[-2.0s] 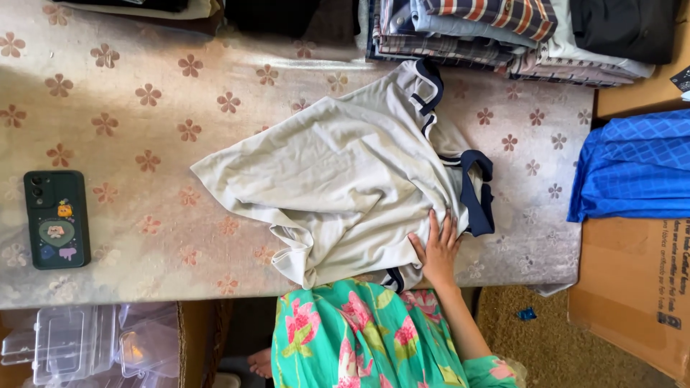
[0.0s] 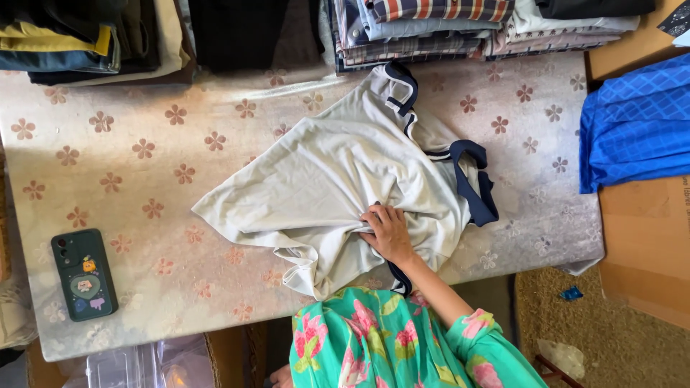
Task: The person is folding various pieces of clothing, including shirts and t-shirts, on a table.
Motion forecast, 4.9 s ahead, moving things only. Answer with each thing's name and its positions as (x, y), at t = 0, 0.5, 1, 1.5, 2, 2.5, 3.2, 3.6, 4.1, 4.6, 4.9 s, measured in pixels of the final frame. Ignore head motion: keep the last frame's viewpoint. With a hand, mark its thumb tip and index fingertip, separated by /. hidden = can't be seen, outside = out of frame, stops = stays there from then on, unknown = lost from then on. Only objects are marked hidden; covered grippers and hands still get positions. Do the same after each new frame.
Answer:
white polo shirt with navy collar: (347, 185) (344, 187) (346, 190) (348, 188) (346, 190) (349, 182) (345, 179) (344, 199) (346, 206) (342, 184) (352, 181)
right hand: (360, 235)/(363, 219) (359, 236)/(362, 219) (357, 237)/(361, 222) (371, 217)/(378, 201) (396, 188)/(412, 160) (400, 176)/(418, 144) (451, 256)/(442, 241) (474, 263)/(470, 245) (382, 170)/(394, 140) (401, 136)/(416, 109) (441, 204)/(462, 184)

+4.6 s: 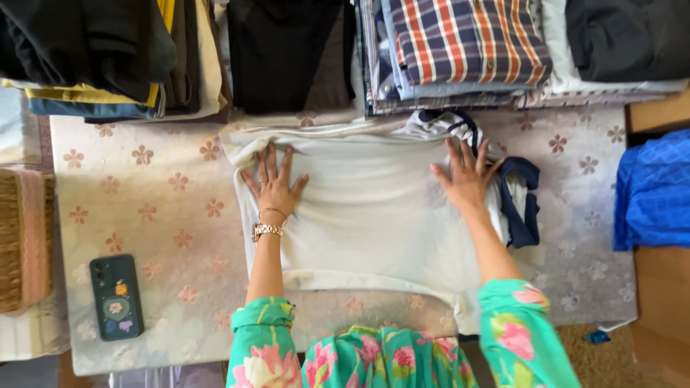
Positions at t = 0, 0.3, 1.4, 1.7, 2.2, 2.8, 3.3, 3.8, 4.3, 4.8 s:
white polo shirt with navy collar: (372, 210) (383, 210) (387, 204) (387, 208) (383, 216) (380, 192) (383, 190) (382, 201) (370, 230) (384, 222)
left hand: (307, 177)/(289, 150) (291, 234)/(287, 220) (248, 296)/(241, 289) (259, 296)/(247, 288) (255, 309)/(226, 298) (218, 281)/(212, 278) (256, 261)/(247, 266) (232, 280)/(222, 280) (257, 287)/(247, 277) (316, 254)/(299, 228)
right hand: (436, 169)/(453, 143) (474, 244)/(498, 225) (527, 327)/(530, 322) (537, 324)/(541, 310) (542, 314)/(575, 295) (531, 255)/(536, 250) (488, 241)/(531, 230) (555, 280)/(563, 283) (504, 257)/(515, 247) (478, 246)/(494, 219)

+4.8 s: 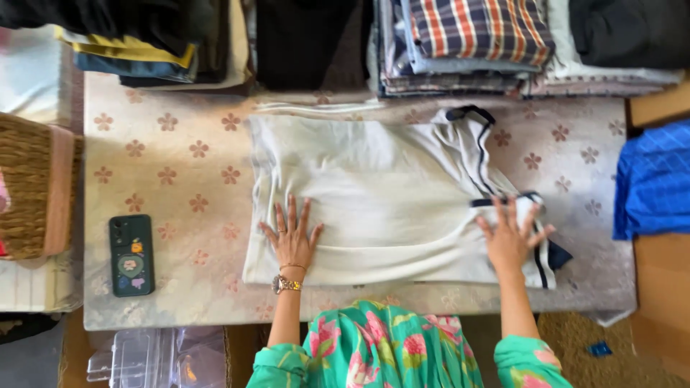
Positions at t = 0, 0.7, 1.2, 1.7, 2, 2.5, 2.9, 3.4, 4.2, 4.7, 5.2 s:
white polo shirt with navy collar: (388, 203) (396, 196) (372, 184) (370, 188) (371, 187) (368, 194) (373, 194) (384, 197) (400, 197) (382, 192) (405, 199)
left hand: (323, 226)/(308, 201) (302, 172)/(288, 144) (232, 201)/(228, 193) (257, 276)/(241, 265) (244, 261)/(237, 258) (239, 266)/(237, 251) (241, 261)/(228, 251) (245, 282)/(230, 266) (259, 236)/(261, 229) (241, 265)/(225, 262) (263, 197)/(258, 186)
right hand: (478, 223)/(494, 199) (476, 138)/(487, 121) (545, 201)/(561, 201) (530, 271)/(549, 266) (530, 276)/(541, 287) (534, 261)/(547, 241) (578, 224)/(595, 223) (528, 256)/(535, 251) (515, 216)/(521, 209) (529, 267)/(536, 271) (531, 192)/(540, 180)

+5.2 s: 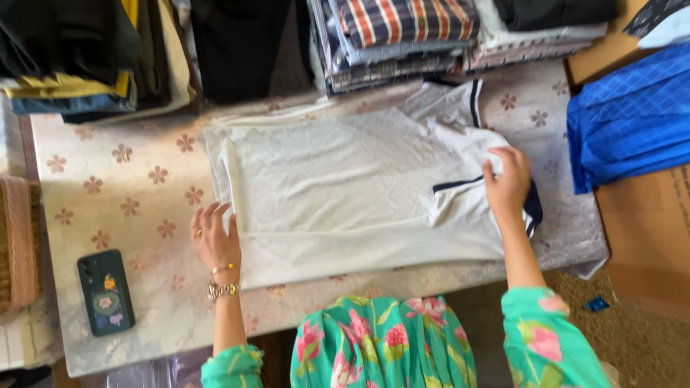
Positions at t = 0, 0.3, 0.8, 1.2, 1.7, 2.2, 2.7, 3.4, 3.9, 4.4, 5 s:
white polo shirt with navy collar: (372, 192) (366, 190) (367, 190) (371, 211) (366, 222) (362, 223) (358, 213) (380, 210) (425, 203) (424, 203) (379, 211)
left hand: (232, 216)/(225, 205) (231, 163)/(236, 138) (234, 148)/(228, 120) (230, 199)/(229, 184) (214, 245)/(220, 236) (218, 204)/(210, 191) (253, 211)/(236, 188) (247, 232)/(221, 236) (354, 237)/(346, 222) (331, 232)/(308, 216) (267, 220)/(267, 212)
right hand: (487, 162)/(492, 150) (446, 98)/(445, 82) (449, 101)/(451, 78) (467, 152)/(462, 130) (494, 221)/(488, 211) (482, 147)/(494, 143) (441, 174)/(467, 150) (426, 197)/(449, 174) (356, 214)/(360, 203) (380, 214)/(394, 190) (322, 236)/(322, 201)

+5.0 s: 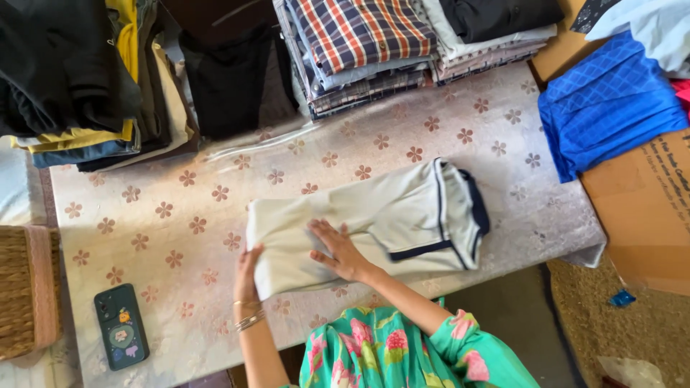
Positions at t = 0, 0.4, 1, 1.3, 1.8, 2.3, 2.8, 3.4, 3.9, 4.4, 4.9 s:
white polo shirt with navy collar: (369, 228) (380, 230) (386, 227) (388, 224) (381, 208) (341, 216) (337, 209) (334, 216) (345, 227) stops
left hand: (263, 246)/(264, 239) (387, 258)/(374, 220) (373, 282)/(366, 239) (350, 249)/(326, 232) (392, 246)/(385, 216) (327, 266)/(308, 254) (309, 255)/(302, 250) (322, 238)/(306, 218) (296, 229)/(286, 217) (325, 225)/(305, 207) (329, 238)/(308, 218)
right hand: (313, 255)/(312, 223) (403, 210)/(384, 208) (398, 229)/(402, 204) (380, 240)/(390, 211) (413, 214)/(387, 212) (409, 202)/(380, 204) (418, 213)/(398, 209) (355, 219)/(365, 193) (359, 212)/(367, 187) (357, 214)/(367, 185) (359, 221)/(366, 192)

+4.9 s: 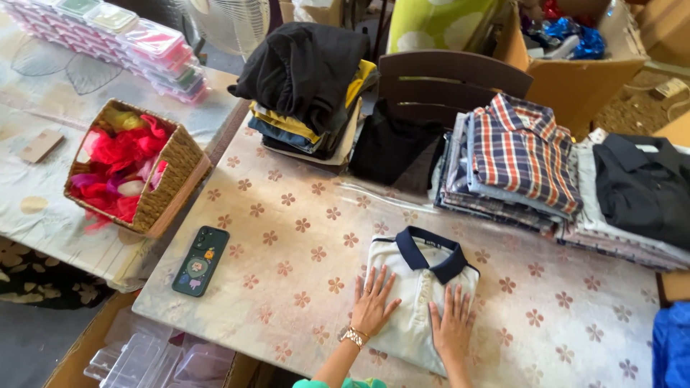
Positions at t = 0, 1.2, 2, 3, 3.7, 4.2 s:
white polo shirt with navy collar: (418, 302) (413, 295) (439, 330) (310, 256) (301, 220) (295, 227)
left hand: (401, 300)/(393, 272) (419, 343)/(435, 329) (409, 338)/(375, 322) (269, 237)/(267, 219) (252, 230)/(246, 211) (264, 202)/(252, 192)
right hand: (431, 306)/(451, 286) (473, 368)/(450, 352) (470, 374)/(448, 377) (361, 233)/(351, 240) (322, 228)/(331, 224) (329, 206)/(339, 207)

